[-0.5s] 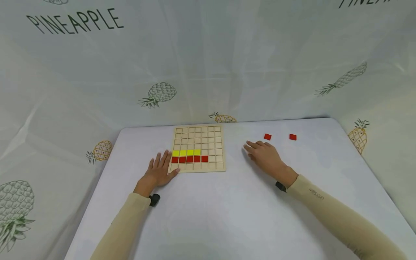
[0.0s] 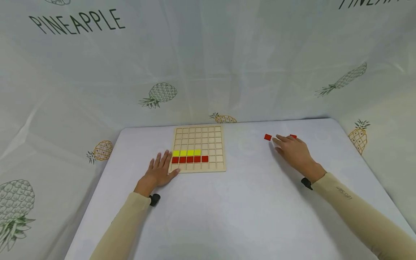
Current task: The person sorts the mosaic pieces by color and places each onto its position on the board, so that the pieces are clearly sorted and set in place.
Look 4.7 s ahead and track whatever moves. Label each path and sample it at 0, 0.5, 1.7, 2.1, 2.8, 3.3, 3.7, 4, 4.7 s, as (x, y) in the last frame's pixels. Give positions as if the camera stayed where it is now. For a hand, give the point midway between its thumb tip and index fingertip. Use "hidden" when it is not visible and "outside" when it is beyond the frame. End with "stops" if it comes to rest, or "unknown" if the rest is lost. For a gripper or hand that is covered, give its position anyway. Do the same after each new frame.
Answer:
red square mosaic tile: (293, 136) hidden hidden (278, 140) (248, 147) (228, 154) (216, 157) (212, 158) (210, 159)
right hand: (279, 145) (293, 141) (295, 142) (283, 143) (252, 149) (232, 156) (221, 159) (215, 160) (211, 162)

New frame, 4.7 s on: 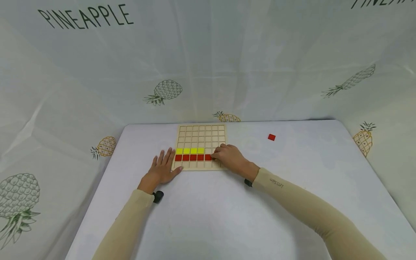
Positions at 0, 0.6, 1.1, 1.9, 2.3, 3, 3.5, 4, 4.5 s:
red square mosaic tile: (272, 137) (272, 137) (272, 137) (271, 137) (269, 138) (255, 145) (236, 154) (224, 156) (221, 157)
right hand: (215, 160) (226, 160) (255, 149) (275, 138) (273, 140) (260, 146) (238, 155) (225, 158) (222, 159)

